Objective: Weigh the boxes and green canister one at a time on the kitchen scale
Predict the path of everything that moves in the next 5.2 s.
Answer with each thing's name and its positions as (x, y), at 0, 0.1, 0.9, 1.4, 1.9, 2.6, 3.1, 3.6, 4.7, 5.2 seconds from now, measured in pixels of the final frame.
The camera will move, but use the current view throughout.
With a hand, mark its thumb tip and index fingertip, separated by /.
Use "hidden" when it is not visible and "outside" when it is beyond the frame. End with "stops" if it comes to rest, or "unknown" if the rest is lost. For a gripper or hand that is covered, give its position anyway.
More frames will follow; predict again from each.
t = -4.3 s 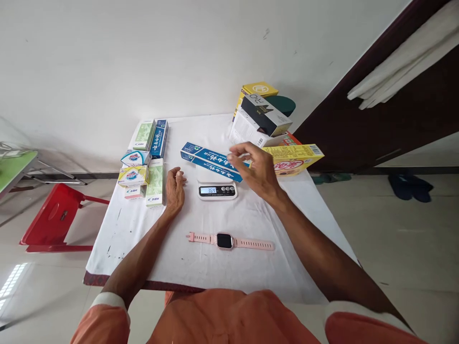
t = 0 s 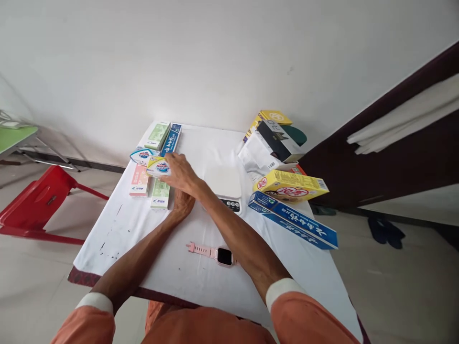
yellow and white soap box: (159, 167) (181, 158) (228, 177) (228, 177) (228, 177) (228, 178) (222, 176) (300, 171) (301, 176) (301, 176)
right hand: (163, 177)/(165, 161) (181, 172)/(184, 156) (245, 184)/(246, 178) (256, 208)/(249, 213) (256, 220)/(250, 217) (232, 190)/(230, 170) (224, 181)/(219, 172) (300, 175)/(289, 157) (290, 180)/(289, 149) (142, 167)/(147, 155)

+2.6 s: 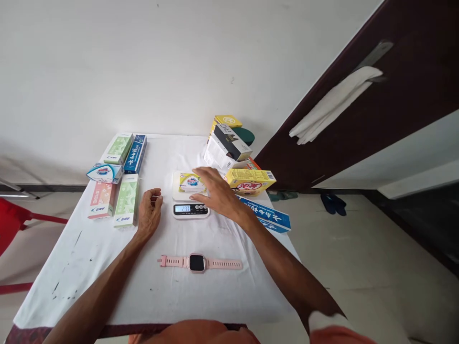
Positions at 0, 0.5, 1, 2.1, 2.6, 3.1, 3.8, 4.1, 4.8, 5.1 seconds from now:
yellow and white soap box: (191, 183) (188, 181) (247, 167) (251, 172) stops
blue and white soap box: (103, 173) (103, 173) (103, 173) (103, 173) (101, 175) (110, 175) (190, 185) stops
left hand: (160, 196)/(160, 191) (163, 194)/(161, 189) (163, 194)/(161, 190) (161, 198)/(162, 193) (162, 200)/(161, 197) (162, 195)/(161, 193) (160, 195)/(161, 190) (161, 195)/(161, 190) (161, 193)/(160, 190) (169, 191)/(165, 185)
right hand: (193, 195)/(188, 176) (187, 186)/(182, 178) (243, 172)/(234, 158) (231, 179)/(230, 151) (100, 186)/(106, 171) (112, 181)/(119, 171) (192, 193)/(188, 179) (193, 192)/(189, 176) (216, 217)/(224, 233) (214, 217)/(222, 231)

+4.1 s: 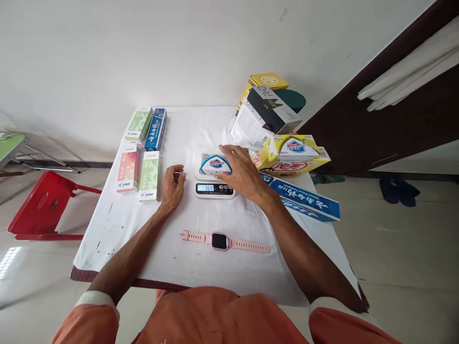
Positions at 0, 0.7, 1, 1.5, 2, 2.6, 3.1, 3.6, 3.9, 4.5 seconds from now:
blue and white soap box: (214, 164) (217, 165) (217, 165) (219, 164) (224, 123) (230, 115) (228, 121) stops
pink and white box: (128, 168) (128, 168) (128, 168) (128, 168) (128, 168) (128, 168) (128, 165) (128, 161) (158, 143) (223, 155)
left hand: (183, 174)/(183, 169) (183, 173)/(182, 169) (191, 170)/(188, 164) (214, 177)/(218, 152) (221, 134)/(214, 122) (232, 124)/(219, 114) (151, 151)/(141, 143) (129, 178)/(119, 174) (158, 163)/(144, 148) (212, 167)/(210, 148)
right hand: (218, 172)/(214, 154) (244, 200)/(253, 217) (243, 200)/(251, 215) (226, 217)/(232, 222) (226, 217)/(232, 221) (225, 214)/(231, 223) (223, 215)/(230, 222) stops

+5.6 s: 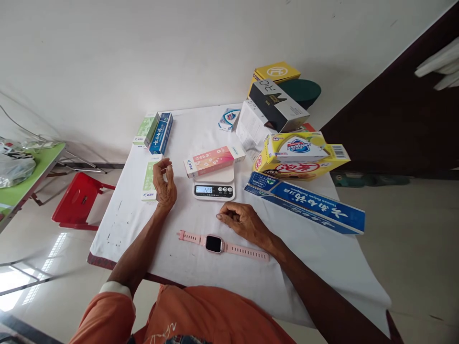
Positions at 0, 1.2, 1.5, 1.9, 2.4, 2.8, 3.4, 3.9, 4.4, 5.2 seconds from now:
pink and white box: (214, 160) (234, 94) (241, 96) (234, 108) stops
green and white box: (150, 179) (150, 179) (150, 179) (150, 179) (152, 174) (157, 177) (219, 153) (214, 158) stops
left hand: (167, 167)/(168, 162) (232, 110)/(219, 108) (241, 104)/(229, 107) (213, 133)/(204, 126) (165, 180)/(152, 173) (163, 182)/(155, 174) (211, 167)/(214, 151) (206, 156)/(203, 141) (167, 161)/(169, 160) (208, 173)/(203, 148)

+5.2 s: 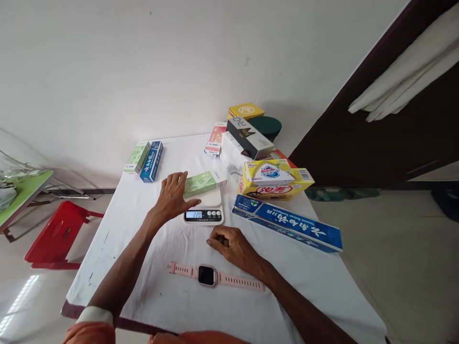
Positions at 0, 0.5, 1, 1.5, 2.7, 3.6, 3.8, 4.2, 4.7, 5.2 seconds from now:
green and white box: (202, 183) (195, 155) (215, 123) (216, 132) stops
blue toothpaste box: (151, 161) (151, 161) (151, 161) (151, 161) (154, 155) (165, 165) (188, 174) (203, 184) stops
left hand: (196, 198)/(191, 175) (191, 165)/(183, 159) (218, 132)/(209, 130) (191, 139)/(187, 136) (158, 167)/(149, 159) (162, 181)/(155, 173) (176, 192)/(172, 179) (188, 197)/(189, 182) (158, 180)/(166, 179) (153, 184)/(160, 188)

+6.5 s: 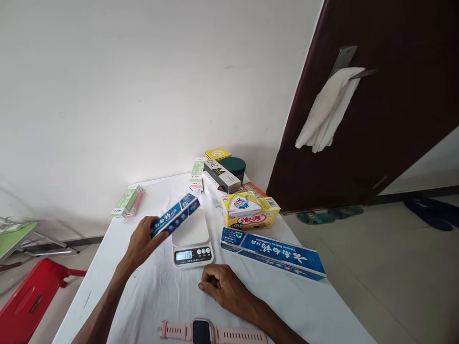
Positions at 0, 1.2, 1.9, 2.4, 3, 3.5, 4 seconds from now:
blue toothpaste box: (174, 215) (197, 162) (194, 168) stops
green and white box: (126, 200) (126, 200) (128, 201) (145, 200) (191, 222) stops
left hand: (166, 229)/(161, 220) (194, 165)/(191, 168) (132, 211)/(122, 209) (141, 215)/(133, 208) (179, 236)/(178, 221) (146, 225)/(154, 225) (148, 225)/(155, 227)

